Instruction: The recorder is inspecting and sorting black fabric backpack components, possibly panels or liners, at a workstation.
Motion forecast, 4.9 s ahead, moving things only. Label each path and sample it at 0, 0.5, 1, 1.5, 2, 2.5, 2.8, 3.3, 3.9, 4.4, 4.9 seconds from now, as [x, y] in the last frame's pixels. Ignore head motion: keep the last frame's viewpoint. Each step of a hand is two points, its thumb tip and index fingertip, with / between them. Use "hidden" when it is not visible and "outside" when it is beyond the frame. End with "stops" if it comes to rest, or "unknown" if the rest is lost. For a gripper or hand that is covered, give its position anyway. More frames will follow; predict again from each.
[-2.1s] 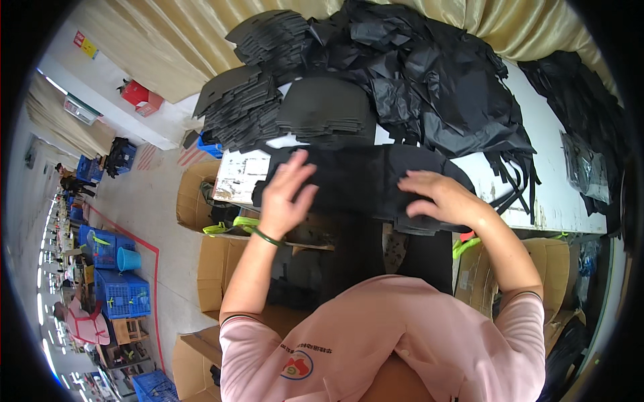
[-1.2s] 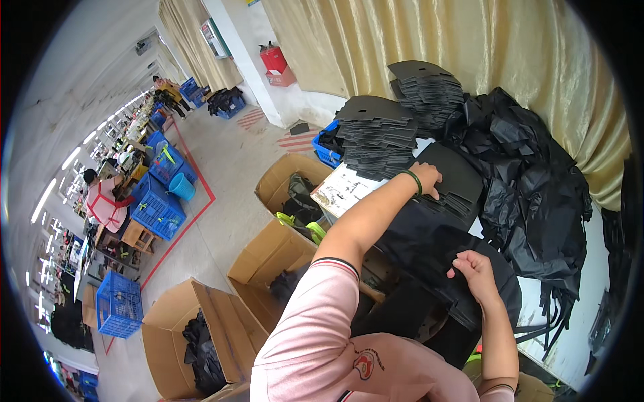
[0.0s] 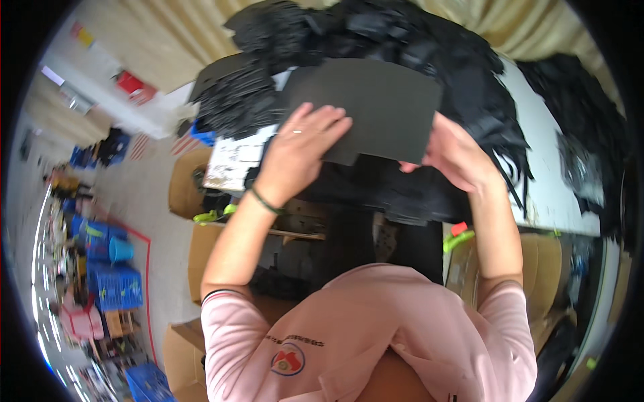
black fabric panel with strap: [357, 184] [342, 166] [360, 163] [360, 163] [360, 163] [360, 163] [360, 163] hidden hidden hidden hidden
dark gray foam panel: [367, 109] [410, 167] [426, 176] [432, 172] [431, 174] [448, 175] [458, 184] [458, 184] [458, 184] [458, 184] hidden
black fabric panel with strap: hidden hidden hidden hidden hidden [460, 100] [466, 103] [397, 122] [400, 144] [438, 106] [380, 137]
left hand: [317, 151]/[349, 124] [211, 151]/[205, 141] [313, 180]/[321, 183] [401, 191]/[406, 186] [393, 193]/[403, 187] [401, 241]/[419, 207] [398, 208]/[405, 172] [386, 131]/[382, 112] [381, 117]/[388, 73] [355, 141]/[362, 128] [258, 157]/[269, 145]
right hand: [434, 139]/[407, 124] [443, 185]/[445, 177] [456, 192]/[458, 184] [459, 190]/[460, 181] [450, 198]/[454, 187] [459, 139]/[468, 130] [431, 111]/[439, 109] [405, 156]/[401, 148] [408, 97]/[404, 89] [513, 17]/[515, 8] [461, 194]/[456, 191]

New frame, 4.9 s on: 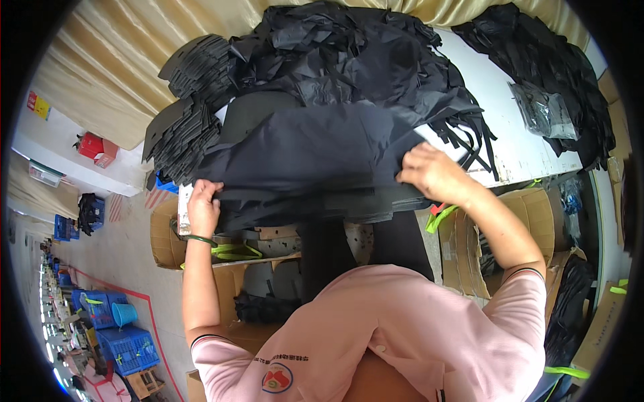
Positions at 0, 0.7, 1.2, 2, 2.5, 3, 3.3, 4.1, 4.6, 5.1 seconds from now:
black fabric panel with strap: [317, 151] [318, 183] [300, 182] [289, 204] [277, 190] [311, 194] [318, 192] [294, 189] stops
dark gray foam panel: [257, 111] [257, 111] [257, 111] [254, 120] [244, 132] [304, 112] [282, 107] [364, 177] stops
left hand: [216, 200]/[222, 186] [207, 216]/[215, 202] [201, 185]/[210, 151] [266, 148]/[264, 126] [249, 129]/[248, 112] [263, 169]/[276, 136] [239, 164]/[256, 127] [196, 211]/[189, 206] [342, 194]/[368, 196] [352, 199]/[353, 191]
right hand: [414, 180]/[408, 179] [386, 231]/[363, 199] [349, 199]/[329, 168] [299, 145]/[297, 152] [290, 150]/[290, 146] [283, 155]/[280, 152] [335, 127]/[312, 114] [400, 178]/[404, 167] [406, 166]/[403, 157] [404, 177]/[408, 164]

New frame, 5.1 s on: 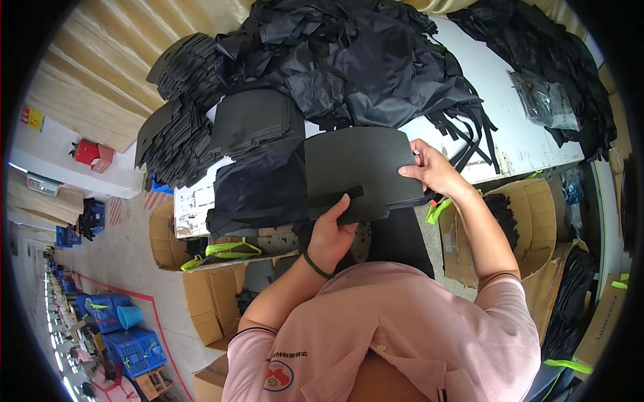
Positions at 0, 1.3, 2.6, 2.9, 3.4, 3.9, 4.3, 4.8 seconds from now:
black fabric panel with strap: hidden [376, 66] [366, 51] [305, 75] [319, 174] [306, 178] stops
right hand: [399, 171]/[403, 158] [362, 101]/[358, 89] outside [427, 13]/[420, 7] [429, 186]/[423, 180] [378, 217]/[359, 180] [286, 172]/[284, 178] [291, 186]/[288, 186]

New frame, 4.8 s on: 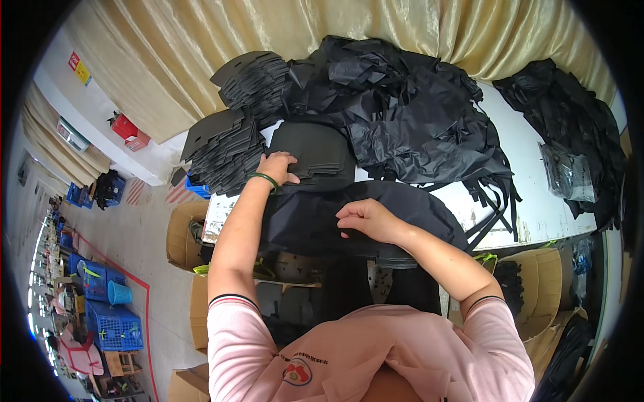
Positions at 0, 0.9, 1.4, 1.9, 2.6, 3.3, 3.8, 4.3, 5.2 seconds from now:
black fabric panel with strap: [352, 218] [358, 240] [325, 221] [341, 219] [341, 219] [341, 219] [341, 219] [341, 219] hidden
dark gray foam panel: [309, 149] [348, 165] [395, 216] [406, 219] [409, 220] [409, 231] stops
black fabric panel with strap: hidden hidden hidden hidden hidden [417, 137] [401, 129] [410, 163] [442, 181]
left hand: [296, 184]/[295, 161] [292, 200]/[324, 177] [203, 207]/[197, 197] [321, 241]/[339, 249] [386, 237]/[390, 230] unknown
right hand: [339, 223]/[335, 222] [376, 212]/[356, 187] [421, 221]/[424, 211] [435, 217]/[437, 207] [432, 224]/[438, 207] [391, 152]/[394, 135] [365, 140]/[365, 138] [407, 237]/[403, 232] [446, 153]/[446, 136]

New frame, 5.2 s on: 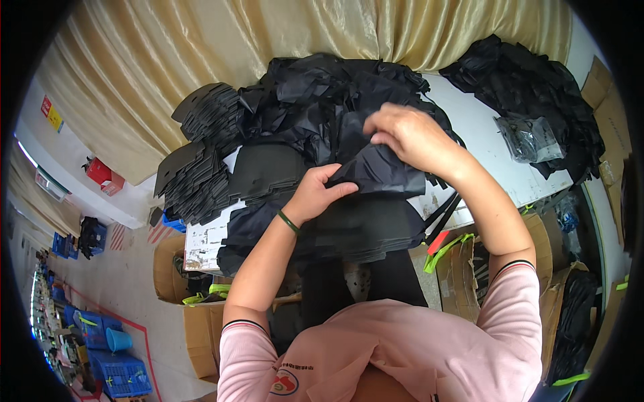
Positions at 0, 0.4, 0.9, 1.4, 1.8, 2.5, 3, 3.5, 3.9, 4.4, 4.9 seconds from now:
black fabric panel with strap: [380, 169] [384, 171] [398, 131] [319, 183] [321, 220] [300, 229] [309, 222] [316, 223] [316, 230] [310, 230] [296, 228]
dark gray foam panel: [267, 169] [267, 169] [267, 169] [267, 169] [267, 169] [267, 169] [271, 167] [270, 146] [300, 159] [290, 166] [357, 218]
left hand: [356, 192]/[357, 179] [361, 179]/[362, 170] [316, 190]/[310, 182] [217, 227]/[220, 215] [242, 260]/[246, 251] [259, 208]/[266, 195] [264, 200]/[258, 180] [261, 186]/[256, 168] [273, 200]/[271, 179] [260, 222]/[251, 167] [184, 241]/[178, 237]
right hand: [376, 143]/[374, 127] [381, 162]/[371, 152] [455, 51]/[444, 41] [418, 188]/[408, 187] [403, 240]/[398, 230] [286, 222]/[271, 190] [294, 200]/[292, 205] [283, 191]/[287, 196] [281, 196]/[285, 198] [329, 165]/[323, 167] [392, 218]/[397, 208]

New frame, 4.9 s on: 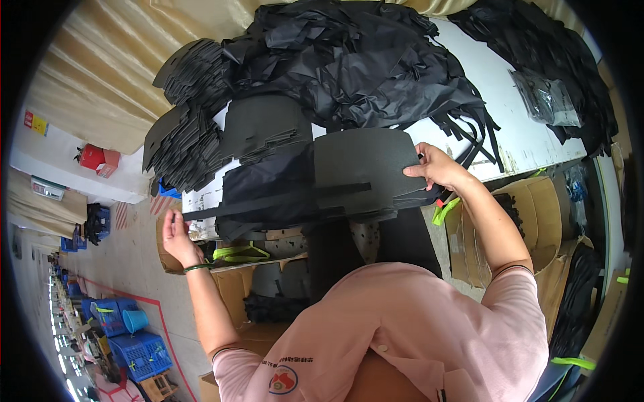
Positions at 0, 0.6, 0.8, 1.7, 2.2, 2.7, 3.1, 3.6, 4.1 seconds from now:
black fabric panel with strap: hidden hidden hidden hidden [350, 78] [327, 84] [359, 101] [361, 121] [370, 83]
left hand: [179, 212]/[173, 208] [334, 199]/[366, 205] [348, 182]/[359, 176] [381, 247]/[386, 230] [375, 234]/[379, 185] [308, 109]/[315, 102] [320, 114]/[318, 104] [338, 103]/[329, 87] [288, 139]/[281, 130]
right hand: [405, 171]/[410, 160] [411, 159]/[411, 152] [409, 162]/[409, 153] [419, 168]/[425, 161] [352, 97]/[350, 79] [348, 117]/[354, 109] [378, 130]/[343, 43] [333, 85]/[316, 71] [492, 8]/outside

